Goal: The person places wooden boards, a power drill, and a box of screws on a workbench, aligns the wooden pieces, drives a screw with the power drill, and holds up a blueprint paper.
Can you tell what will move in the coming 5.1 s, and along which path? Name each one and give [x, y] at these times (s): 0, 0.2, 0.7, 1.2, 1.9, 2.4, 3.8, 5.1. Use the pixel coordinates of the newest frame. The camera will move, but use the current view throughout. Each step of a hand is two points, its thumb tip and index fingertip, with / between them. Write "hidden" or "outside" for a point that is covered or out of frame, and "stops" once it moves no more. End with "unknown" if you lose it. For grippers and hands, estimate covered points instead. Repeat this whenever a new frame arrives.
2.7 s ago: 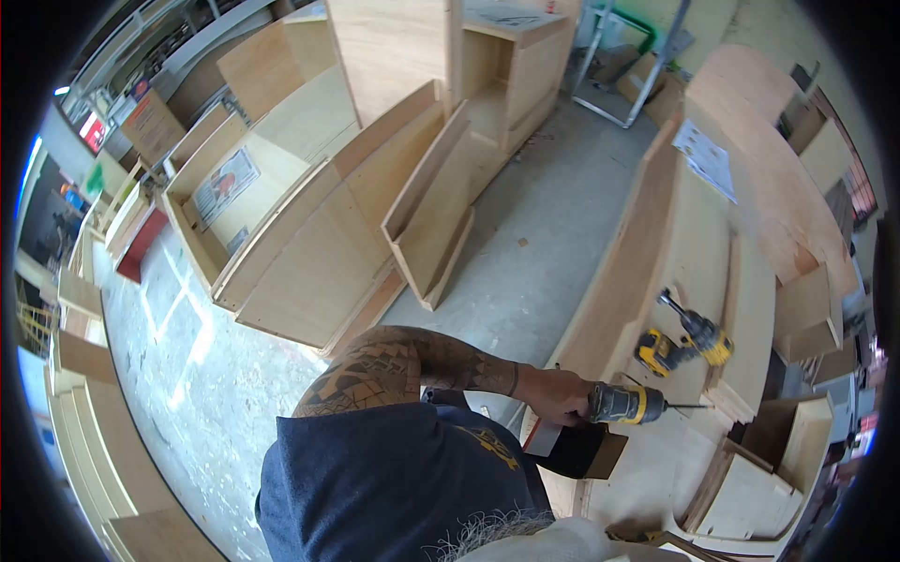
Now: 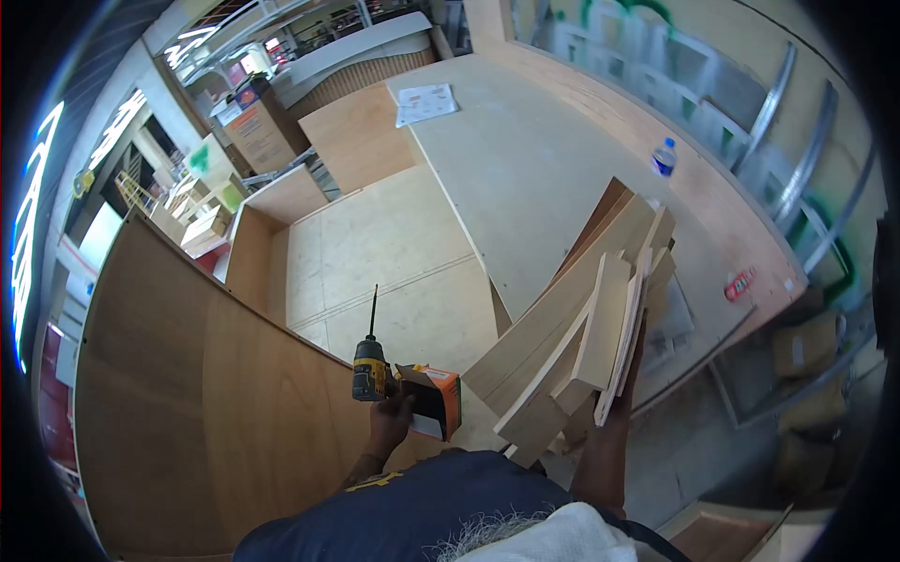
yellow and black power drill: [373, 377] [369, 374] [334, 291] [340, 169] [452, 94] [479, 103] [486, 116] [486, 116]
orange cardboard screw box: [430, 400] [429, 396] [391, 312] [387, 201] [465, 133] [476, 144] [462, 145] hidden
bundle of wooden strips: hidden [566, 306] [511, 225] [521, 195] [550, 188] [525, 156] [533, 166] [533, 166]
white blueprint paper: [425, 104] [425, 104] [425, 104] [425, 104] [425, 104] [425, 104] [426, 107] [451, 134]
short pale wooden block: hidden [584, 295] [517, 198] [520, 173] [540, 183] [498, 145] [507, 158] [507, 158]
left hand: [410, 398]/[408, 399] [411, 390]/[409, 392] [367, 302]/[362, 314] [371, 179]/[365, 188] [456, 110]/[450, 115] [466, 110]/[464, 113] [420, 128]/[438, 116] [415, 107]/[415, 107]

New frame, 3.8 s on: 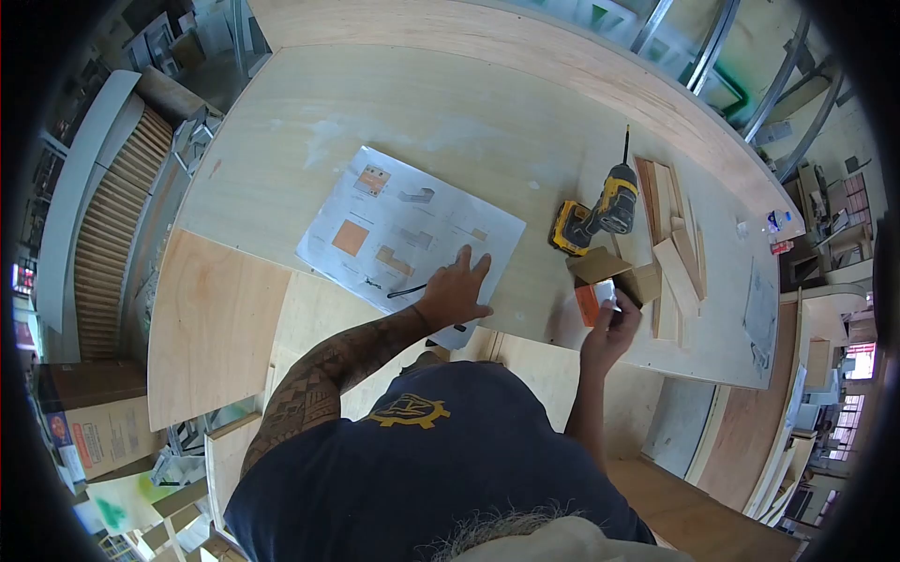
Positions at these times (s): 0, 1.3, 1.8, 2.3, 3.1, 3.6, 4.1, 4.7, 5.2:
yellow and black power drill: [605, 211] [605, 211] [605, 211] [605, 211] [599, 207] [549, 168] stops
orange cardboard screw box: [607, 289] hidden hidden [611, 291] [611, 291] [611, 291] [611, 291] [610, 281] [445, 265]
white blueprint paper: [408, 242] [430, 231] [341, 165] [282, 145] stops
short pale wooden block: [676, 277] [676, 277] [676, 277] [676, 277] [676, 277] [676, 277] [686, 284] [727, 296] [757, 302]
left hand: [486, 308]/[481, 251] [320, 238]/[316, 236] [272, 217]/[269, 222] [381, 202]/[354, 178] [602, 250]/[601, 213] [563, 181]/[562, 176] [570, 235]/[552, 219] [595, 268]/[595, 260] [415, 268]/[409, 281]
right hand: [610, 301]/[621, 291] [486, 273]/[500, 274] [442, 211]/[444, 195] [665, 550]/[622, 511] [769, 504]/[776, 463] [799, 384]/[791, 366] [677, 305]/[707, 292] [713, 314]/[730, 312] [662, 294]/[693, 274]

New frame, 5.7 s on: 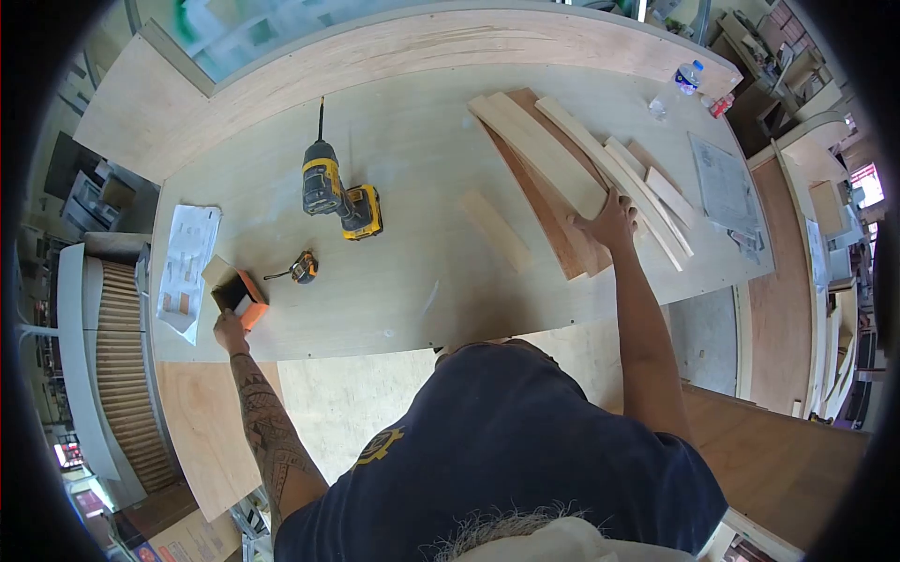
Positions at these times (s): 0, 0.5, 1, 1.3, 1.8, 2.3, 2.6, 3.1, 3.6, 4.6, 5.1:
wide plywood board: hidden hidden [544, 184] [491, 205] [428, 160] [421, 187] [434, 259] [406, 295] [399, 295] [390, 292] [391, 294]
narrow wooden strip: hidden hidden hidden [511, 177] [577, 145] [462, 279] [431, 318] [430, 325] [405, 327] stops
left hand: [226, 303]/[232, 308] [290, 310]/[254, 313] [439, 281]/[432, 254] [515, 240]/[524, 241] [411, 233]/[412, 218] [325, 318]/[320, 280] [343, 331]/[356, 294] [353, 343]/[362, 314] [308, 355]/[301, 346] [300, 346]/[300, 339] [299, 348]/[296, 342]
right hand: [569, 223]/[613, 183] [541, 244]/[600, 200] [547, 249]/[591, 210] [519, 254]/[560, 230] [594, 202]/[627, 183] [527, 272]/[525, 247] [466, 311]/[455, 293] [519, 296]/[538, 279] [527, 264]/[528, 257] [521, 269]/[526, 258] [518, 275]/[527, 261]

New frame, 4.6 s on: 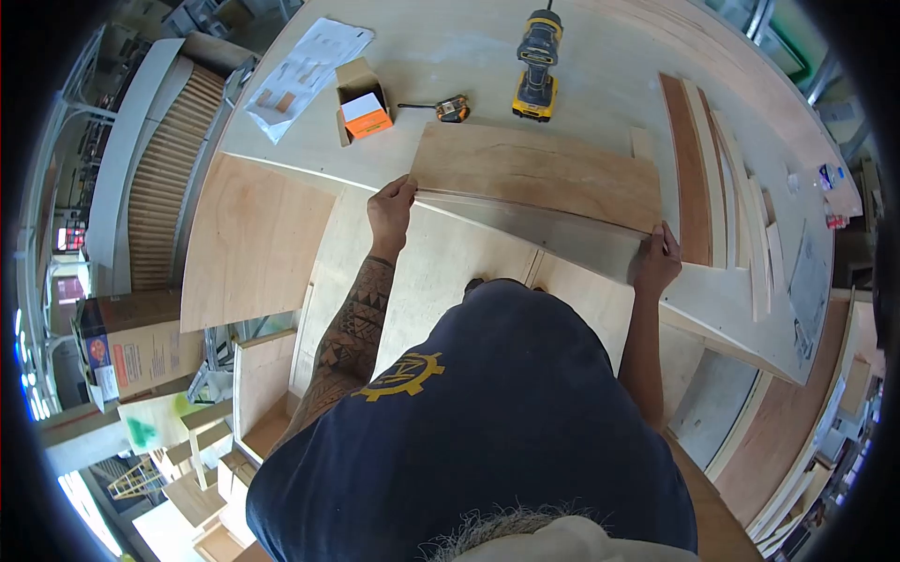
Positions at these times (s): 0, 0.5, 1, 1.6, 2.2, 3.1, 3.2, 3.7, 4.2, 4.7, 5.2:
wide plywood board: [539, 173] [539, 175] [536, 174] [536, 172] [552, 177] [535, 171] [535, 171] [539, 174] [513, 175] [519, 168] [522, 170]
narrow wooden strip: [532, 208] [531, 211] [529, 209] [533, 213] [541, 214] [530, 211] [529, 211] [535, 212] [514, 212] stops
left hand: [412, 179]/[413, 173] [409, 179]/[406, 174] [409, 189]/[403, 174] [409, 186]/[407, 174] [410, 188]/[406, 174] [410, 182]/[405, 170] [410, 183]/[404, 169] [404, 193]/[395, 167] [391, 188]/[390, 172] [405, 189]/[407, 177] [406, 187]/[408, 177]

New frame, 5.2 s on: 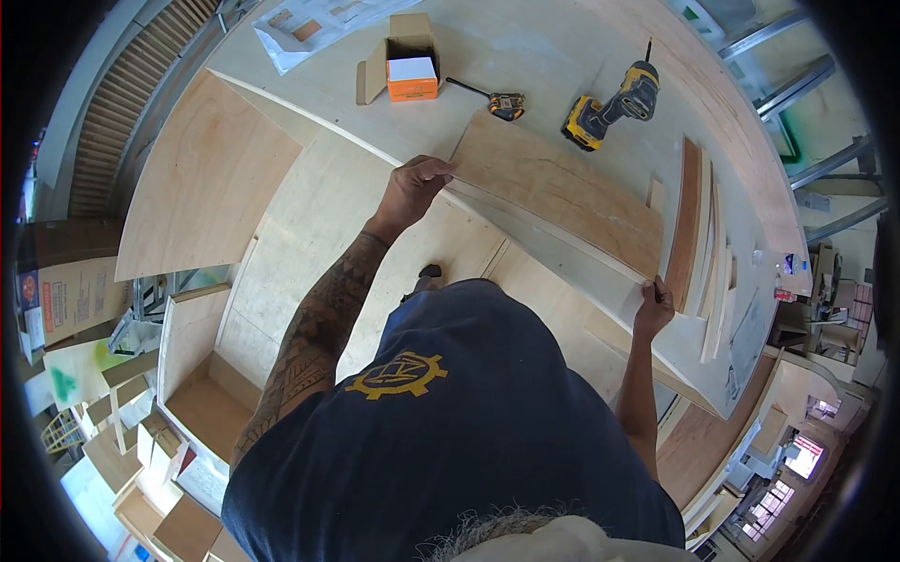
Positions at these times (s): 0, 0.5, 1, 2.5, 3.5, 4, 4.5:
narrow wooden strip: [548, 229] [540, 227] [565, 239] [490, 197] [470, 197] [589, 254] [589, 254]
left hand: [447, 175]/[453, 165] [448, 176]/[454, 167] [444, 178]/[446, 163] [447, 177]/[445, 175] [450, 179]/[456, 168] [415, 49]/[425, 41] [408, 54]/[417, 58]
right hand: [651, 279]/[655, 273] [595, 235]/[619, 211] [502, 197]/[503, 161] unknown

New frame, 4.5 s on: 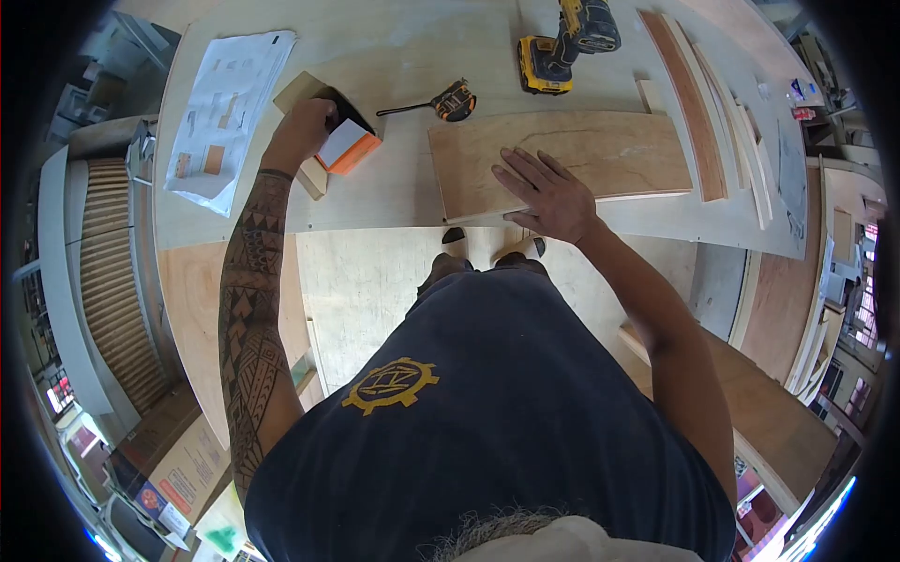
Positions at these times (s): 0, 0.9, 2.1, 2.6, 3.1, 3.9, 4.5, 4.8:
yellow and black power drill: [570, 42] [570, 42] [570, 42] [570, 42] [570, 42] [565, 25] [395, 155] [323, 296]
wide plywood board: [562, 159] [581, 159] [630, 168] [611, 168] [598, 160] [605, 156] [586, 159] [576, 162]
left hand: [321, 120]/[331, 116] outside outside outside outside [600, 44]/[573, 28] [453, 162]/[438, 114] [354, 300]/[342, 259]
right hand: [512, 215]/[498, 164] [509, 218]/[497, 171] [518, 239]/[509, 183] [508, 226]/[496, 176] [513, 221]/[499, 170] [514, 217]/[503, 169] stops

